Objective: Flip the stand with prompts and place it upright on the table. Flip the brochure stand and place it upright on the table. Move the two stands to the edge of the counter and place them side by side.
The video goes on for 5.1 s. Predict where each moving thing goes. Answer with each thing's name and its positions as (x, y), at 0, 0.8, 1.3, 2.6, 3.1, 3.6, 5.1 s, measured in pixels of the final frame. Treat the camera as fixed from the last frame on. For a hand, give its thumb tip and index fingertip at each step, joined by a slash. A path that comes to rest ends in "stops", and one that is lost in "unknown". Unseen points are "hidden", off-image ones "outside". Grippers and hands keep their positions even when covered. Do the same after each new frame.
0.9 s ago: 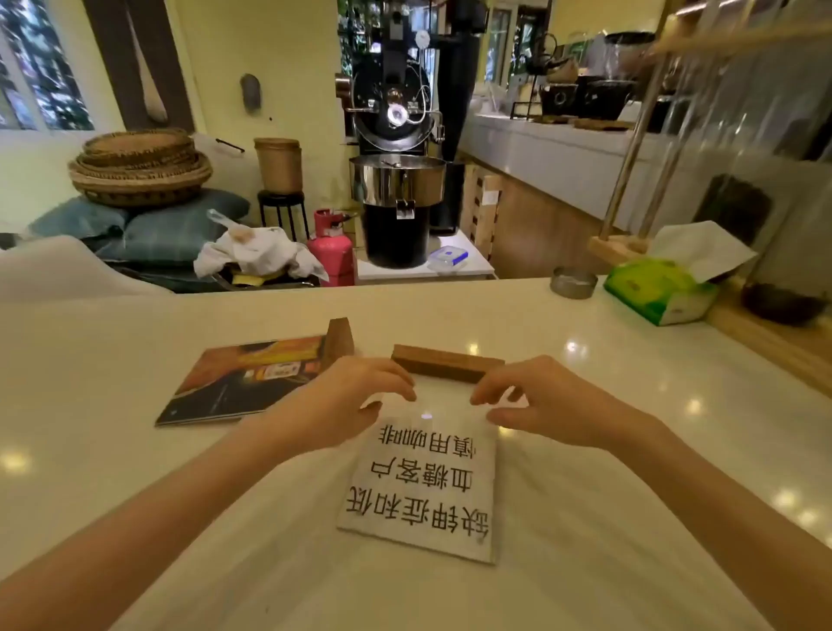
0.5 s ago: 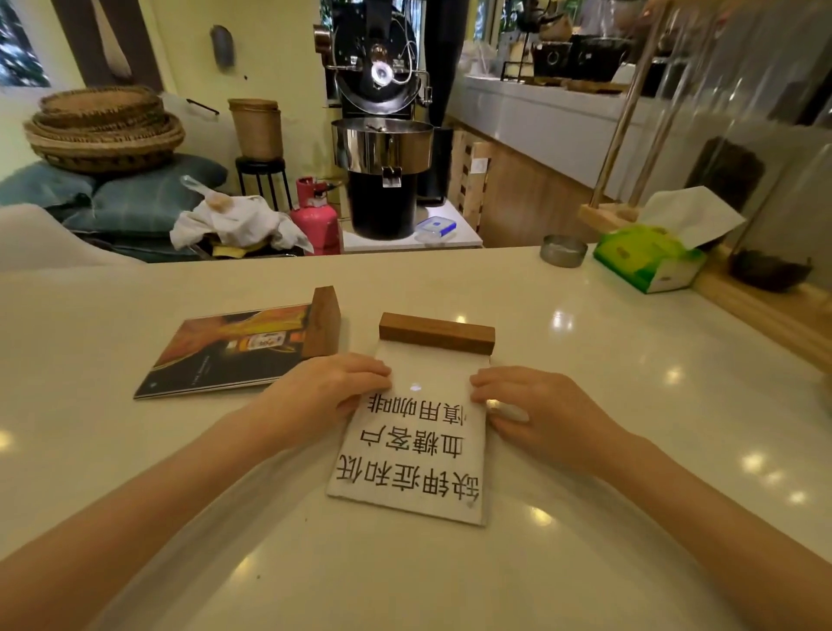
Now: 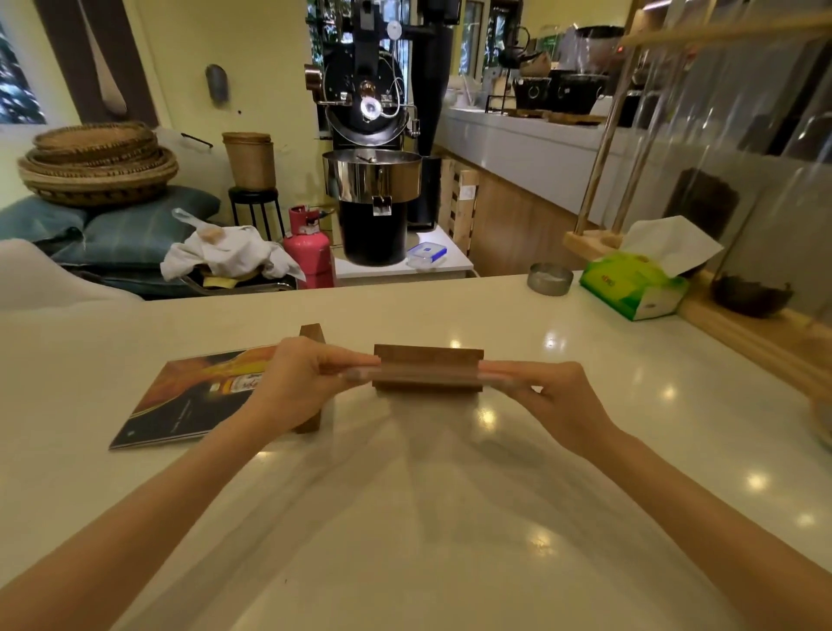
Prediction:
white text sign with wooden base: (428, 373) (431, 308) (434, 303) (434, 303) (434, 303) (434, 303) (556, 305)
illustrated brochure stand with wooden base: (214, 394) (214, 394) (214, 394) (203, 361) (201, 328) (213, 337) (467, 321)
left hand: (364, 378)/(374, 356) (380, 314)/(380, 303) (264, 358)/(267, 332) (186, 392)/(188, 394) (177, 359)/(179, 344) (211, 377)/(194, 353) (451, 372)/(456, 362)
right hand: (495, 382)/(483, 362) (480, 319)/(474, 312) (393, 336)/(390, 326) (231, 321)/(231, 322) (263, 292)/(257, 286) (309, 345)/(297, 337) (584, 359)/(588, 345)

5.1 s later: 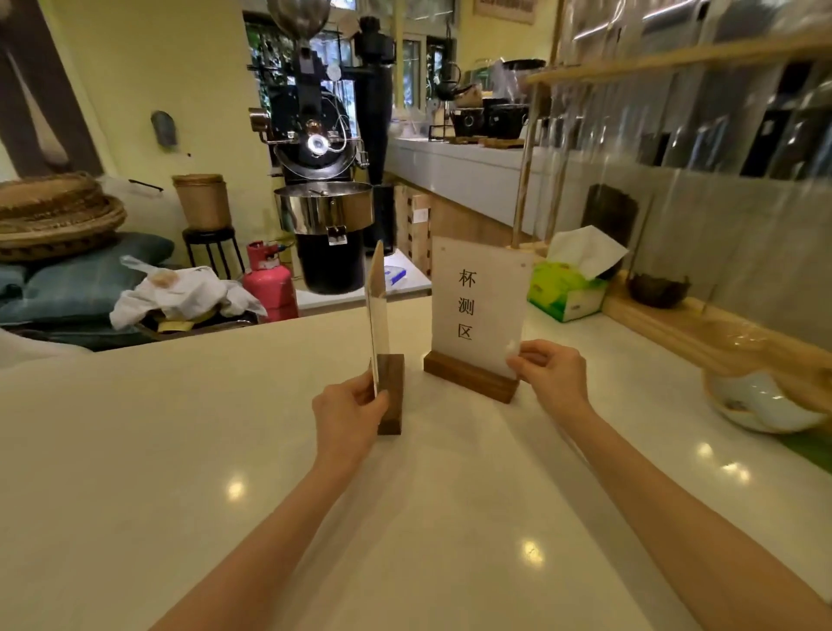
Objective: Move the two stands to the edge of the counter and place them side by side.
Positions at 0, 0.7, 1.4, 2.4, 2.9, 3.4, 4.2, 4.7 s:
white text sign with wooden base: (477, 316) (633, 291) (695, 284) (713, 273) stops
illustrated brochure stand with wooden base: (381, 341) (581, 302) (637, 291) (640, 295) stops
left hand: (385, 388)/(389, 379) (598, 346)/(588, 332) (665, 336)/(643, 319) (648, 357)/(623, 323) (651, 375)/(631, 336) stops
right hand: (508, 362)/(511, 349) (648, 333)/(651, 331) (681, 331)/(687, 332) (694, 299)/(692, 289) (670, 311)/(671, 310) stops

